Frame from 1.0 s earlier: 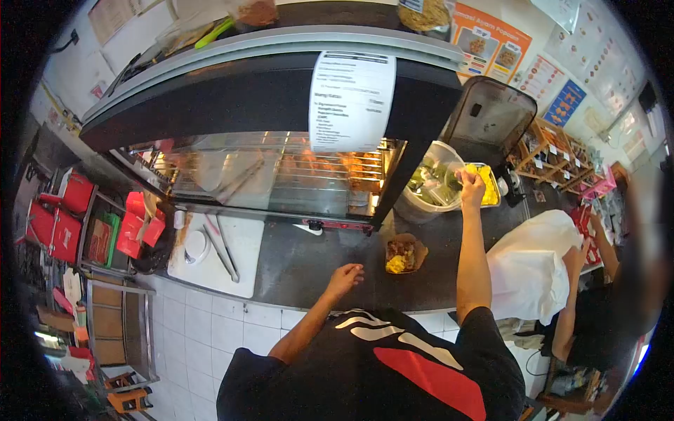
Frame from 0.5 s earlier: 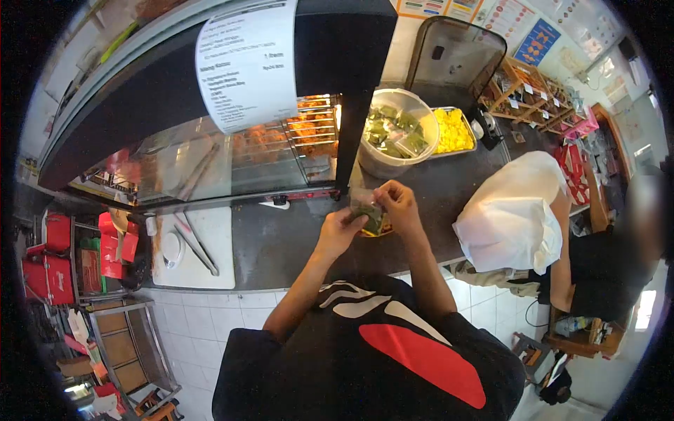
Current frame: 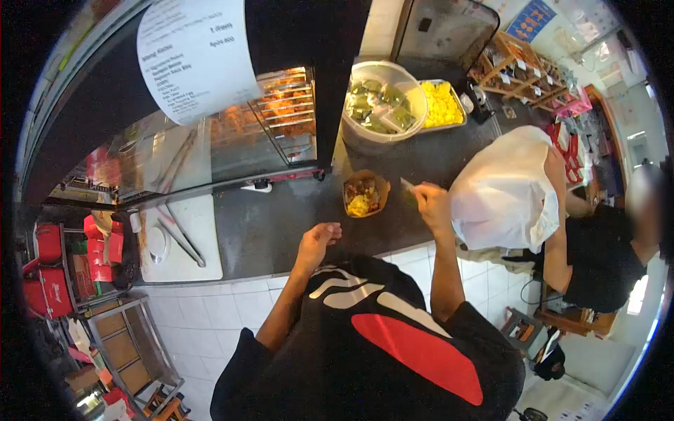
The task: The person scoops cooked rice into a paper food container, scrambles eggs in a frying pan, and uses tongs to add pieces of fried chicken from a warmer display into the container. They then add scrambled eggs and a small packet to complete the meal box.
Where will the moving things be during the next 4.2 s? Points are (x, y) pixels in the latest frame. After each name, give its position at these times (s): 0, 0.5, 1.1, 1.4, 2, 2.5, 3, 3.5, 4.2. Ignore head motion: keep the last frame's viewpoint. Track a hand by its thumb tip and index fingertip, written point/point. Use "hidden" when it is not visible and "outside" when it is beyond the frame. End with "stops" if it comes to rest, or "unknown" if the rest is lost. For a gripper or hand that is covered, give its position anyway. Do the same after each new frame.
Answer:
brown paper food container: (364, 195) (364, 195) (364, 195) (364, 195) (381, 191) (404, 185) (449, 174) (442, 178) (442, 178)
small clear packet of green sauce: (410, 193) (357, 234) (373, 192) (376, 191) (382, 189) (405, 184) (452, 176) (444, 177) (444, 177)
left hand: (332, 228)/(337, 227) (350, 223)/(357, 220) (345, 218)/(344, 211) (342, 221)/(343, 217) (361, 193)/(363, 194) (390, 175)/(389, 181) (438, 167)/(433, 175) (415, 159)/(410, 174) (412, 143)/(410, 157)
right hand: (414, 187)/(415, 189) (368, 228)/(361, 221) (380, 189)/(381, 185) (354, 182)/(356, 183) (395, 203)/(399, 200) (422, 190)/(431, 186) (552, 75)/(548, 76) (538, 84)/(538, 87) (542, 84)/(540, 87)

